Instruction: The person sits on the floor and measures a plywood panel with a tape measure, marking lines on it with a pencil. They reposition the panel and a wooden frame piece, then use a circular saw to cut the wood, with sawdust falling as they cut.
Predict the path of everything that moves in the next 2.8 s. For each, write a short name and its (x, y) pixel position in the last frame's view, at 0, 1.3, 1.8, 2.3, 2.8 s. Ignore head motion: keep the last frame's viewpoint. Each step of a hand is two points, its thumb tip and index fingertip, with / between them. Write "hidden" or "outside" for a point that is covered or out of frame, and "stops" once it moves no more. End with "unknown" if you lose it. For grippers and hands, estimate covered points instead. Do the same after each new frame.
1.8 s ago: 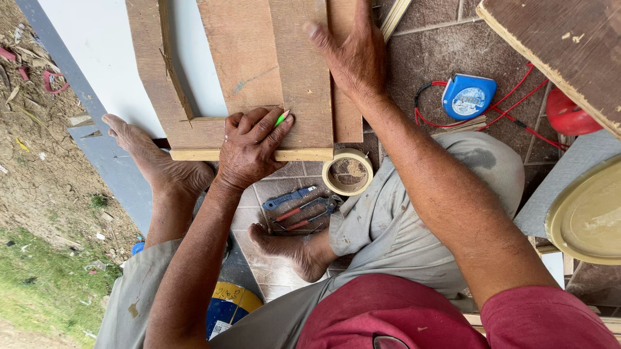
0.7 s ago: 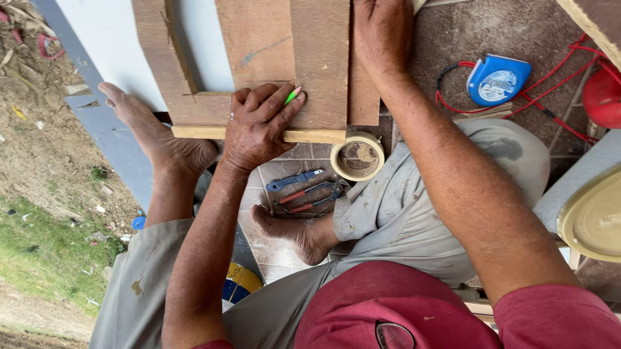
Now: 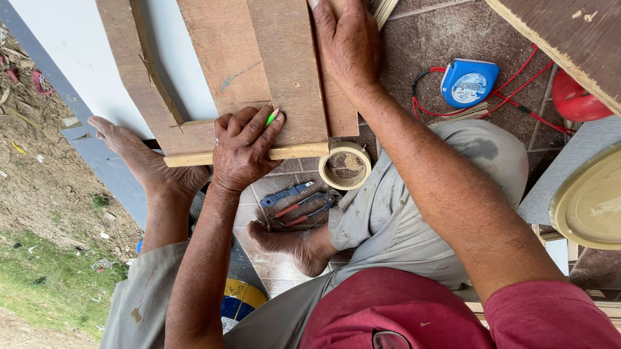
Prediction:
right hand: (319, 2)/outside outside (328, 3)/(336, 14) unknown

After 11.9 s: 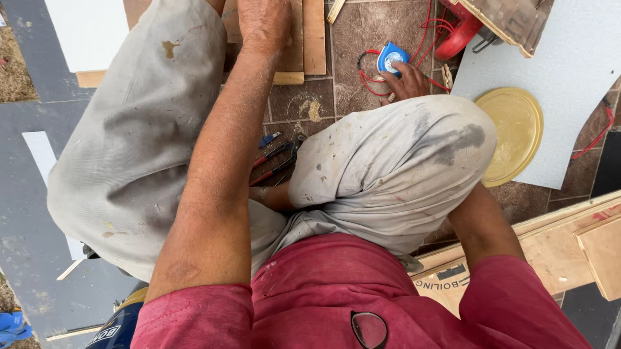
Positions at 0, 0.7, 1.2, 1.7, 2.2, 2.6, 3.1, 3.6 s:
red circular saw with plywood base: (471, 24) (471, 24) (471, 24) (471, 24) (471, 24) (471, 24) (471, 24) outside
right hand: (388, 109)/(389, 83) (376, 81)/(381, 40) (400, 151)/(407, 129) (432, 126)/(423, 119) (432, 116)/(423, 110) (432, 121)/(420, 117) (463, 68)/(425, 73) outside

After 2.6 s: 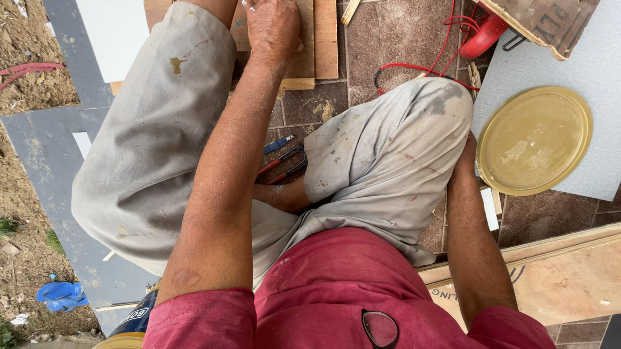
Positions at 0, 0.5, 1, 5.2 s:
red circular saw with plywood base: (500, 24) (500, 24) outside (379, 49)
left hand: (298, 43)/(283, 10) (299, 41)/(285, 7) outside unknown
right hand: (460, 121)/(447, 115) (495, 63)/(454, 69) outside (389, 74)/(400, 49)

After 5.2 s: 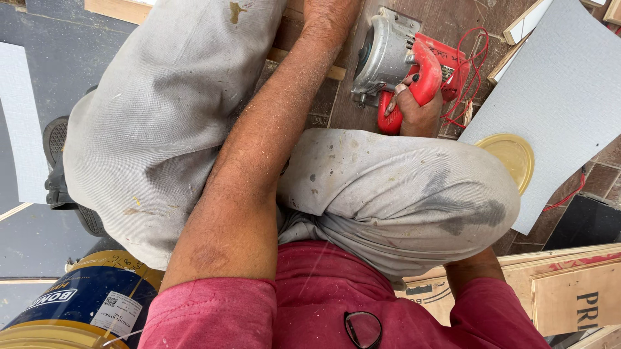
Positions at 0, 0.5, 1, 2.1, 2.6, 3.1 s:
red circular saw with plywood base: (412, 66) (415, 49) (425, 28) (432, 5) outside outside
right hand: (400, 90)/(414, 70) (407, 68)/(415, 60) (420, 36)/(428, 26) outside outside outside

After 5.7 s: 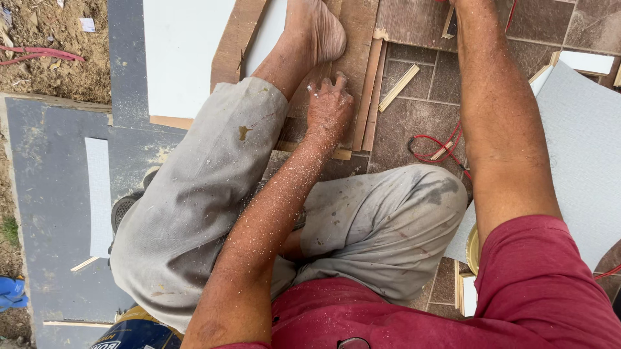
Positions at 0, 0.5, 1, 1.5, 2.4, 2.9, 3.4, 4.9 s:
red circular saw with plywood base: hidden (545, 32) (559, 75) (557, 96) stops
wooden frame cutting guide: (310, 68) (298, 62) (290, 37) (282, 68) (225, 86) hidden hidden (182, 93)
plywood panel: (366, 97) (366, 97) (366, 97) (366, 97) (366, 97) (366, 97) (327, 119) (324, 126)
narrow plywood offcut strip: (376, 97) (376, 97) (376, 97) (376, 97) (376, 97) (372, 96) (372, 108) (359, 135)
left hand: (344, 106)/(346, 102) (329, 109)/(331, 99) (317, 116)/(316, 83) (316, 105)/(318, 79) (287, 104)/(275, 70) unknown

